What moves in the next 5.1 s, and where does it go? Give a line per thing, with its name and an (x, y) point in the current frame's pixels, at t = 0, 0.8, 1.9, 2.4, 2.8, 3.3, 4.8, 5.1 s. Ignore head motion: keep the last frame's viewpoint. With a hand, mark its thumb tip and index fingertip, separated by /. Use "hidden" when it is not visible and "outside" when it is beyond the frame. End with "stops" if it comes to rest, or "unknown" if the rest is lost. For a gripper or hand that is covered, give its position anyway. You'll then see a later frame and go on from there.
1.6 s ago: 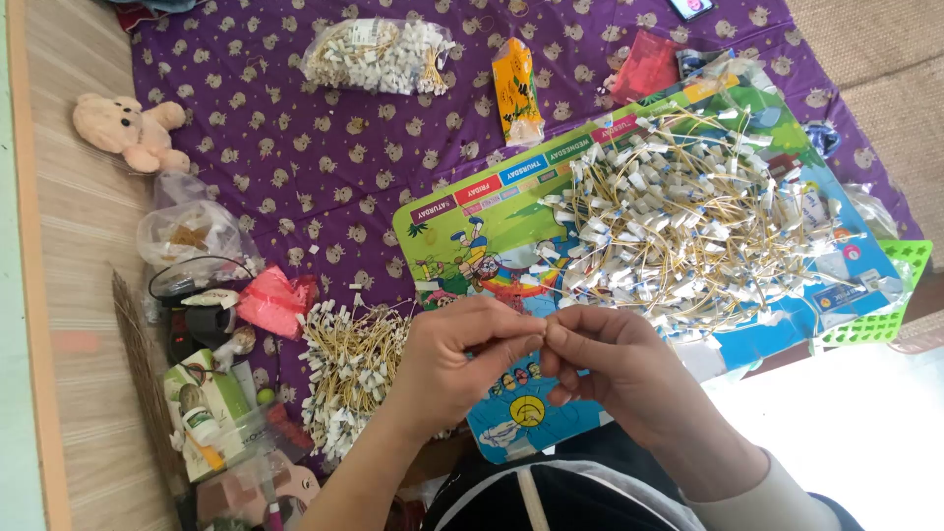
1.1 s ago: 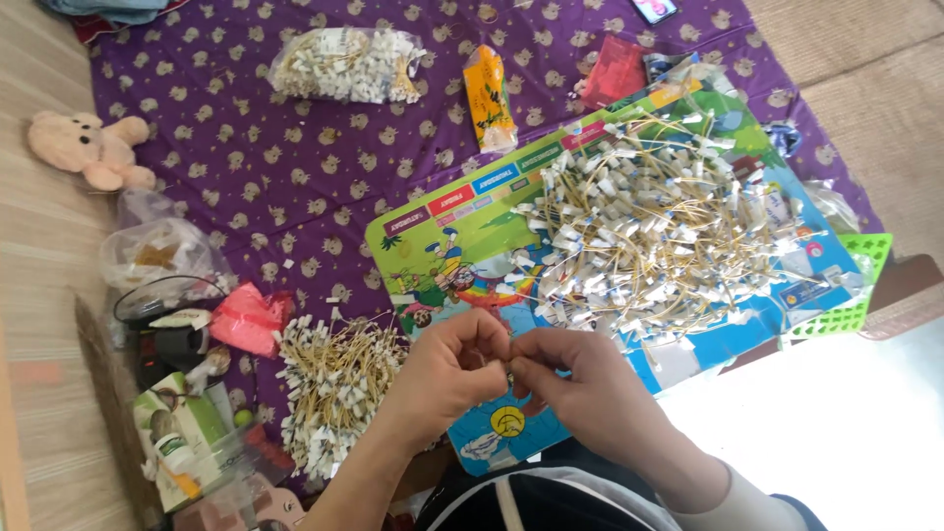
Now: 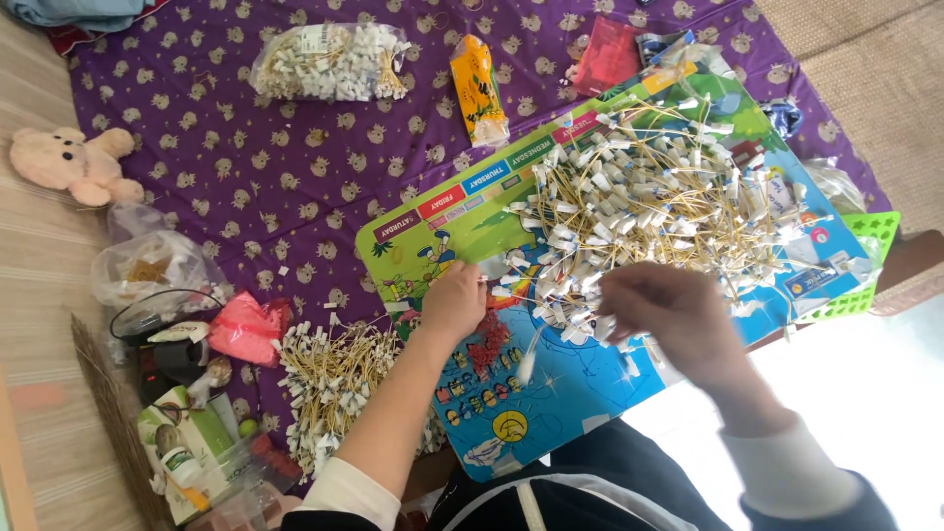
bunch of yellow wires with white connectors: (478, 280) (486, 276) (480, 332) (478, 360) (484, 372) (484, 343) (468, 289) (504, 329)
yellow wire with white connector: (608, 327) (500, 331) (520, 367) (526, 352) (528, 350) hidden hidden hidden
yellow wire with white connector: hidden hidden hidden hidden hidden hidden (641, 232) (549, 319)
left hand: (485, 289)/(477, 292) (498, 291)/(493, 298) (519, 346)/(524, 333) (521, 352)/(527, 346) (524, 346)/(536, 344) (505, 343)/(517, 359) (514, 290)/(514, 283) (549, 326)/(555, 312)
right hand: (608, 293)/(600, 284) (523, 309)/(519, 312) (522, 349)/(511, 356) (534, 345)/(524, 351) (532, 344)/(522, 351) (595, 263)/(587, 262) (655, 240)/(646, 234) (560, 326)/(549, 317)

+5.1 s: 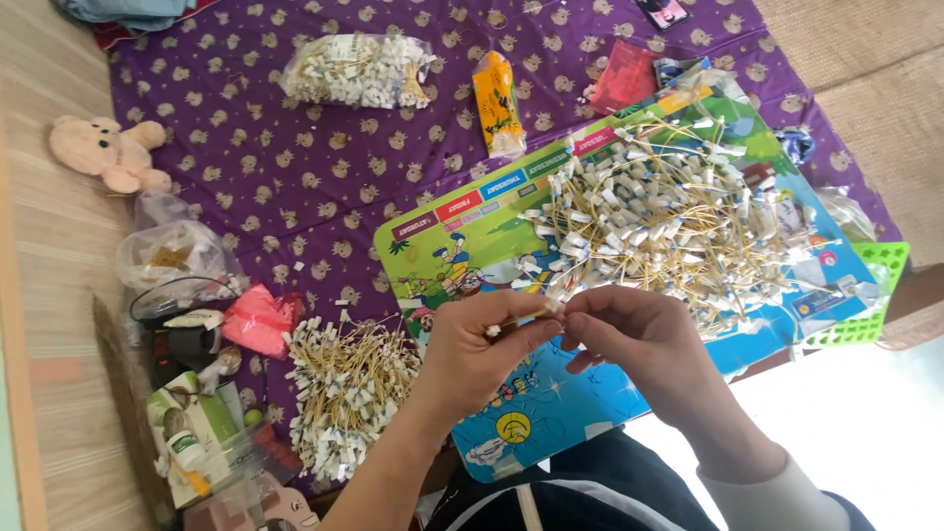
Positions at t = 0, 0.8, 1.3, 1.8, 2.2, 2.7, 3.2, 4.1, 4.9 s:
bunch of yellow wires with white connectors: (516, 320) (520, 340) (513, 346) (527, 366) (503, 372) (471, 333) (430, 274) (513, 341) (518, 379)
yellow wire with white connector: (559, 314) (553, 332) (547, 341) (549, 363) (538, 366) hidden hidden hidden hidden
yellow wire with white connector: hidden hidden hidden hidden hidden hidden hidden (539, 321) (544, 349)
left hand: (559, 319)/(565, 306) (549, 339)/(558, 331) (543, 354)/(545, 344) (538, 368)/(546, 355) (528, 375)/(543, 358) (495, 320)/(517, 330) (441, 276)/(454, 282) (533, 332)/(534, 329) (536, 353)/(542, 337)
right hand: (569, 323)/(558, 315) (557, 344)/(546, 352) (561, 348)/(554, 356) (560, 360)/(544, 363) (547, 363)/(541, 375) (666, 241)/(640, 245) (719, 191)/(710, 191) (543, 324)/(528, 337) (550, 346)/(538, 363)

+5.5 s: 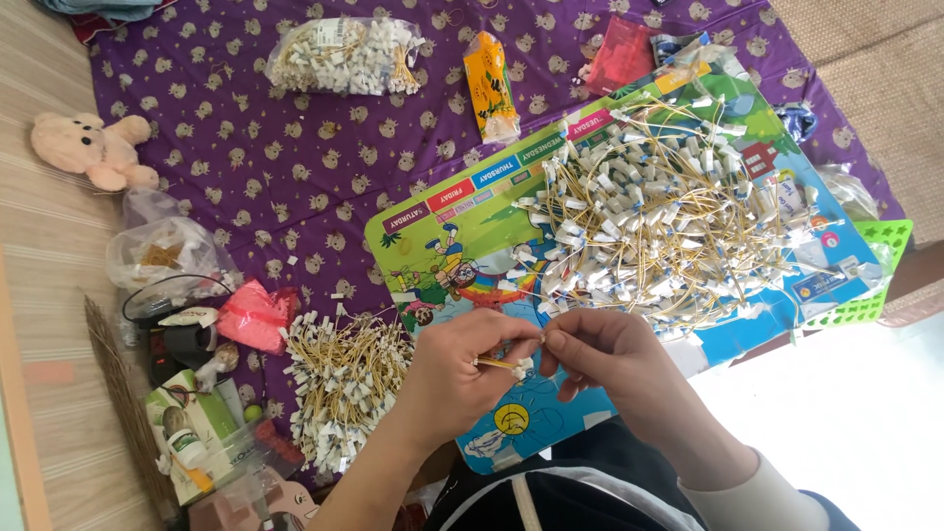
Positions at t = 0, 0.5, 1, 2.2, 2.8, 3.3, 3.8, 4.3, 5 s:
bunch of yellow wires with white connectors: (501, 364) (502, 363) (507, 357) (534, 403) (503, 382) (495, 348) (496, 347) (493, 341) (505, 344)
yellow wire with white connector: (541, 338) (547, 341) (543, 342) (557, 337) (569, 327) (546, 344) (543, 346) (540, 349) (536, 366)
left hand: (528, 350)/(541, 337) (528, 353)/(547, 333) (521, 361)/(547, 338) (511, 362)/(545, 346) (519, 349)/(523, 342) (535, 356)/(529, 355) (536, 358)/(526, 353) (534, 356)/(530, 350) (534, 344)/(536, 342)
right hand: (548, 337)/(537, 357) (552, 340)/(543, 359) (549, 341)/(543, 360) (568, 335)/(564, 351) (597, 324)/(589, 305) (559, 355)/(556, 333) (558, 355)/(559, 338) (555, 360)/(554, 346) (546, 352)/(537, 349)

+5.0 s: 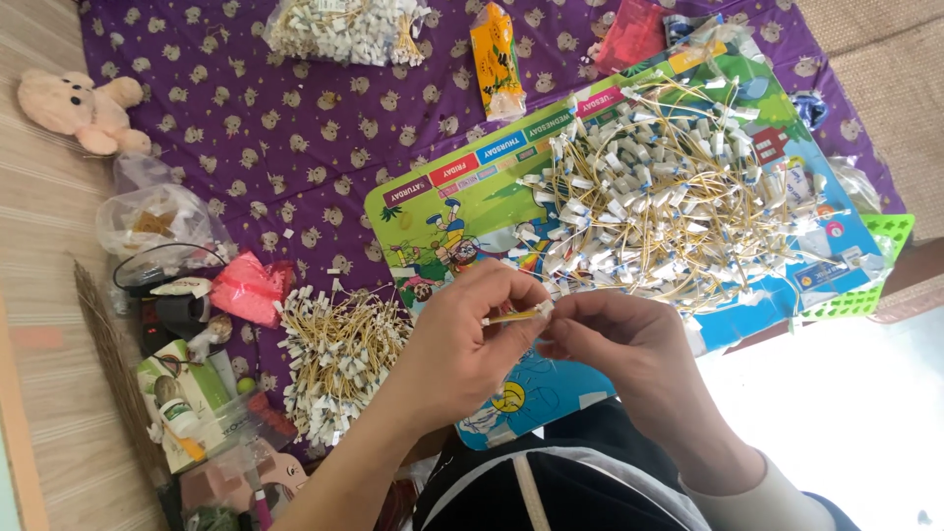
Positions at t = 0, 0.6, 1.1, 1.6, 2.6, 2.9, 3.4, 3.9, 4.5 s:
bunch of yellow wires with white connectors: (515, 316) (505, 319) (472, 283) (513, 259) (521, 334) (522, 340) (521, 367) (522, 372) (510, 368)
yellow wire with white connector: (544, 339) (545, 336) (570, 336) (585, 329) (556, 306) (561, 324) stops
left hand: (545, 315)/(546, 314) (540, 325)/(547, 312) (485, 285)/(487, 283) (524, 278)/(523, 277) (550, 308)/(558, 303) (554, 329)/(564, 318) (553, 331)/(563, 323) (551, 341)/(563, 325) (546, 336)/(554, 331)
right hand: (554, 326)/(545, 324) (558, 325)/(545, 323) (603, 309)/(598, 298) (649, 290)/(642, 284) (553, 307)/(543, 313) (567, 318)/(556, 293) (567, 329)/(551, 333) (564, 327)/(553, 344) (577, 327)/(562, 328)

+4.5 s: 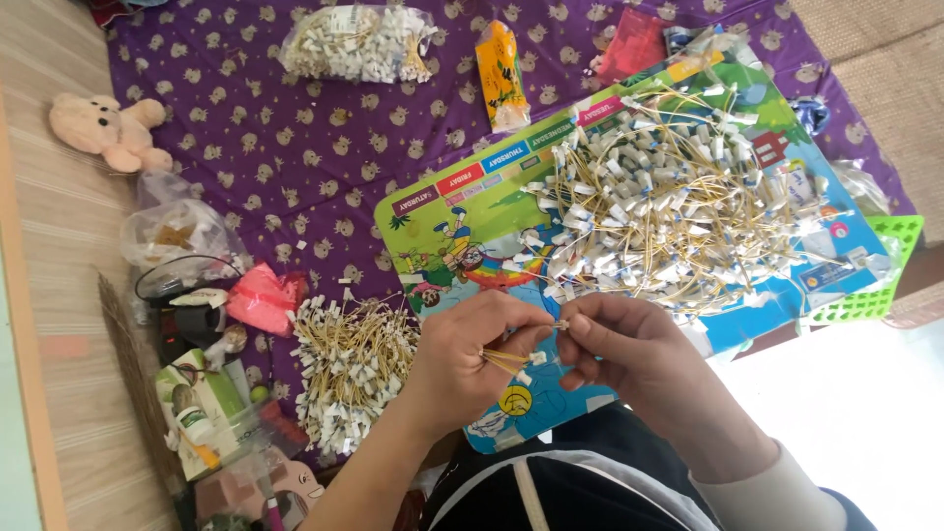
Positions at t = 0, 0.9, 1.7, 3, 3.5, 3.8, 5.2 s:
bunch of yellow wires with white connectors: (507, 361) (529, 388) (504, 345) (511, 348) (509, 367) (504, 370) (512, 368)
yellow wire with white connector: (559, 324) (567, 333) (552, 343) (565, 341) (558, 334) stops
left hand: (542, 330)/(550, 325) (551, 342)/(564, 325) (531, 357)/(540, 354) (535, 344)/(541, 345) (533, 336)/(555, 335) (499, 362)/(550, 333) (543, 335)/(552, 334)
right hand: (574, 325)/(560, 326) (573, 328)/(562, 339) (567, 341)/(549, 341) (576, 346)/(574, 347) (561, 337)/(544, 338) (563, 332)/(553, 341) (567, 333)/(562, 343)

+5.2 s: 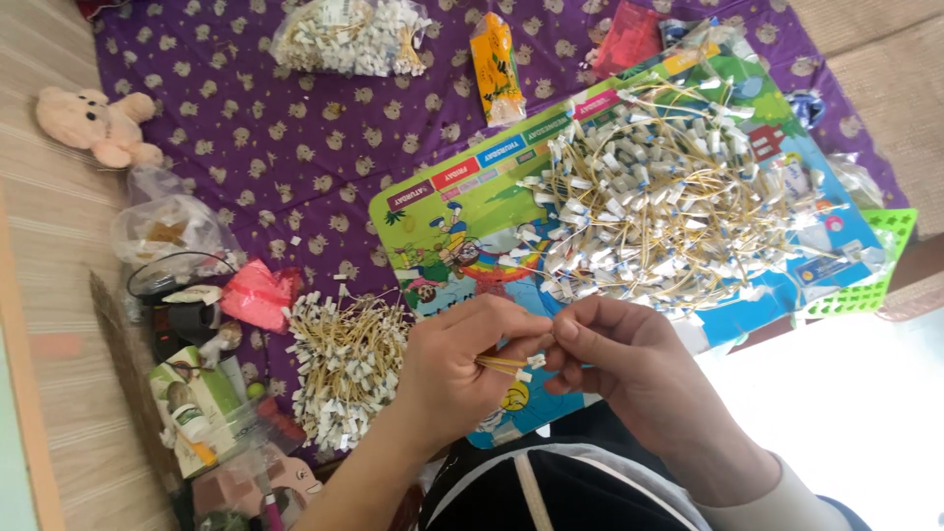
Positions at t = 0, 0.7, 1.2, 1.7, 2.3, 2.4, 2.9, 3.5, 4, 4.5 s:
bunch of yellow wires with white connectors: (506, 364) (509, 340) (486, 343) (426, 290) (407, 267) (396, 257) (424, 245) (494, 301) (490, 341) (489, 348)
yellow wire with white connector: hidden hidden hidden hidden (691, 234) (662, 254) (527, 287) (527, 282) (542, 299) (547, 317)
left hand: (536, 331)/(546, 330) (532, 354)/(546, 328) (454, 244)/(489, 250) (454, 296)/(448, 296) (416, 267)/(416, 268) (408, 257)/(408, 256) (423, 249)/(425, 264) (516, 278)/(526, 274) (526, 305)/(536, 294) (528, 320)/(542, 311)
right hand: (561, 328)/(556, 338) (543, 340)/(539, 351) (501, 380)/(508, 393) (658, 262)/(658, 253) (705, 212)/(706, 200) (676, 235)/(681, 216) (564, 260)/(554, 252) (534, 276)/(525, 283) (553, 300)/(536, 299) (550, 316)/(541, 325)

